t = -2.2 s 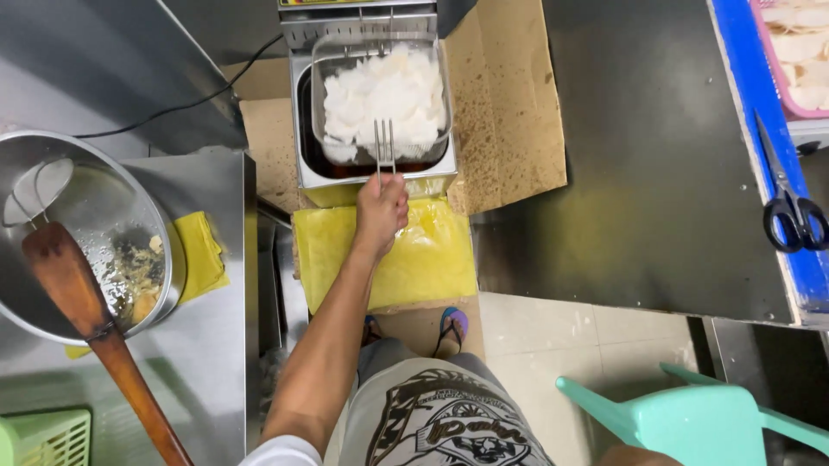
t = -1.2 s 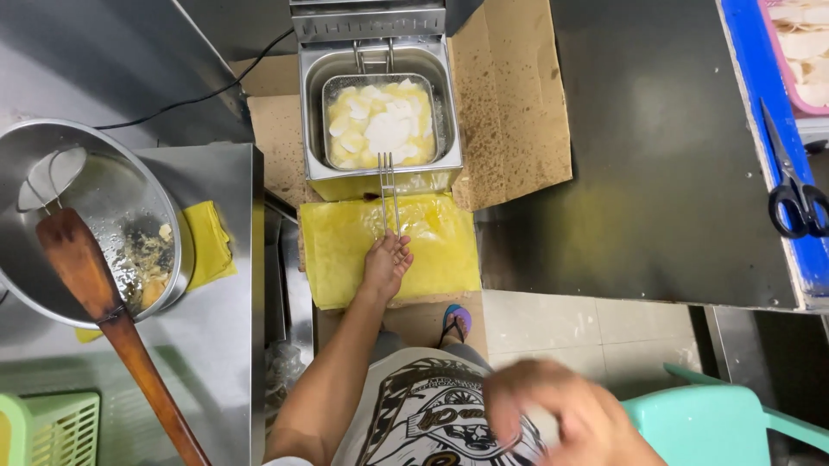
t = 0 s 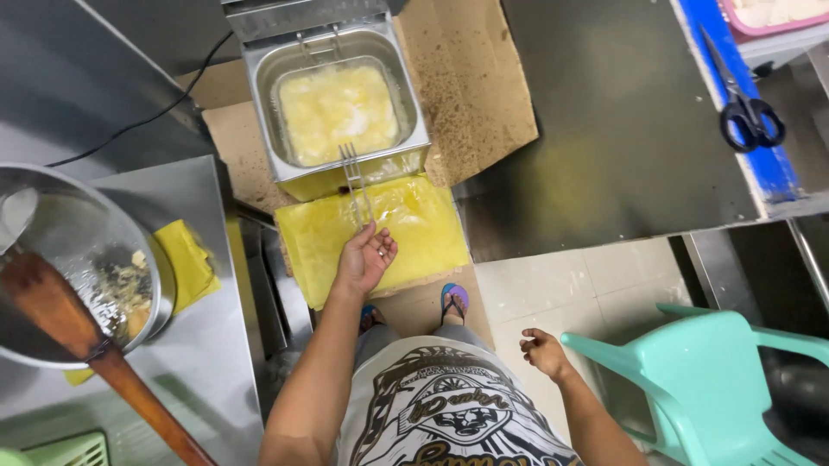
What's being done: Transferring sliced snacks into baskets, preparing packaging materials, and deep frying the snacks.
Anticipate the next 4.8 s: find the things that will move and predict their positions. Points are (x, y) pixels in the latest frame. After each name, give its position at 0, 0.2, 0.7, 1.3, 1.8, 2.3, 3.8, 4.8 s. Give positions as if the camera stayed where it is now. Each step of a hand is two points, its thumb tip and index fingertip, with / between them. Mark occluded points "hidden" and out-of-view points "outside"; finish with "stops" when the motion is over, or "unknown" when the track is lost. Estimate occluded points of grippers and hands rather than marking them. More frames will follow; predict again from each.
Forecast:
wire fryer basket of sliced snacks: (338, 115) (336, 116) (341, 116) (358, 117) (373, 113) (373, 115) (372, 116) (352, 123)
left hand: (374, 222)/(368, 232) (378, 230)/(372, 233) (385, 223)/(378, 229) (384, 219)/(391, 226) (381, 219)/(380, 223) (387, 219)/(387, 224) (383, 227)/(377, 225) (388, 226)/(391, 232)
right hand: (517, 341)/(521, 335) (522, 356)/(518, 349) (523, 398)/(514, 399) (688, 312)/(702, 281) outside outside outside (558, 412)/(558, 405)

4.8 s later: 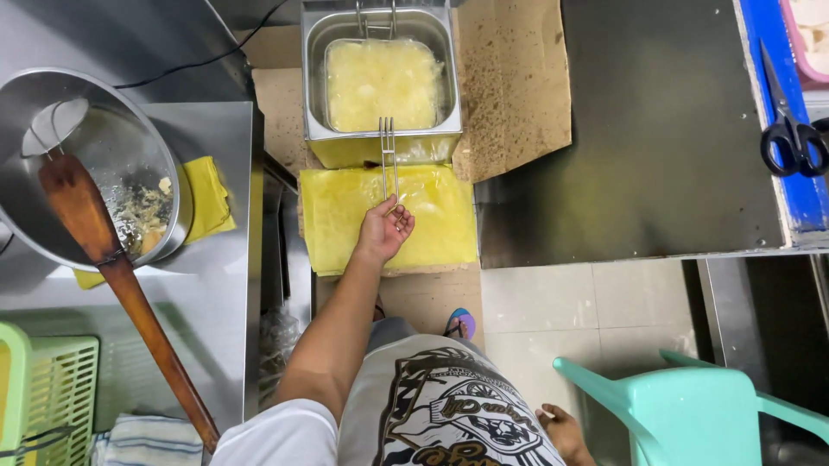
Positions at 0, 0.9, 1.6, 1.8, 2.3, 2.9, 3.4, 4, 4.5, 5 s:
left hand: (395, 197)/(397, 204) (389, 196)/(387, 200) stops
right hand: (527, 423)/(530, 417) (535, 407)/(532, 402) (521, 404)/(523, 403) (520, 402)/(522, 401) stops

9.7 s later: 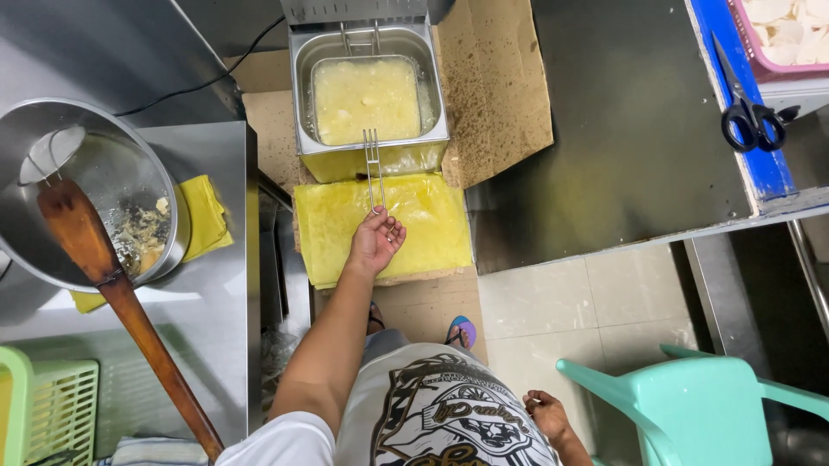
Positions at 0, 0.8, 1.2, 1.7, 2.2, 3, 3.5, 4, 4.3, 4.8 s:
left hand: (387, 212)/(381, 210) (375, 215)/(381, 211) (372, 213)/(381, 212) (372, 211)/(380, 214) (373, 340)/(373, 356) (407, 414)/(408, 437) (391, 444)/(386, 433) outside outside outside
right hand: (522, 395)/(524, 393) (527, 402)/(529, 401) (526, 397)/(528, 396) (527, 399)/(526, 397) (525, 390)/(525, 388) (556, 391)/(555, 387) (534, 440)/(532, 434) outside outside outside

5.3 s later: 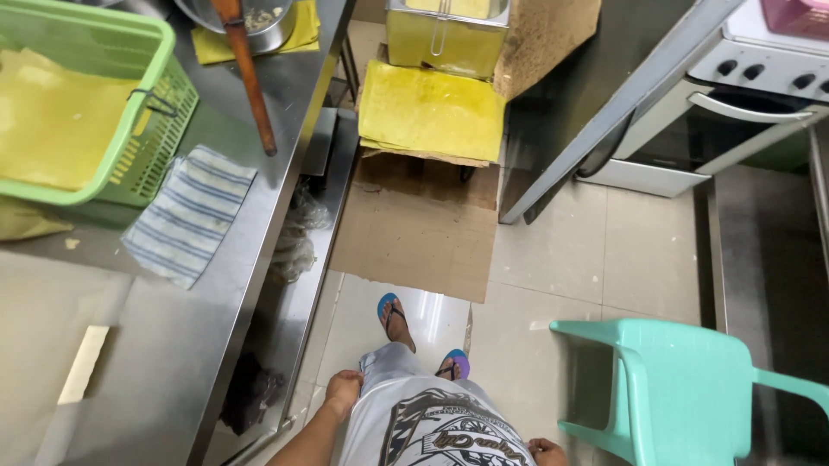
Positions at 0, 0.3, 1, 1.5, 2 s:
left hand: (363, 375)/(363, 374) (345, 363)/(346, 358) (203, 230)/(196, 216) (211, 234)/(204, 228) (199, 222)/(183, 211)
right hand: (525, 442)/(526, 447) (523, 409)/(523, 411) (449, 363)/(450, 366) (426, 351)/(431, 356) (418, 330)/(424, 333)

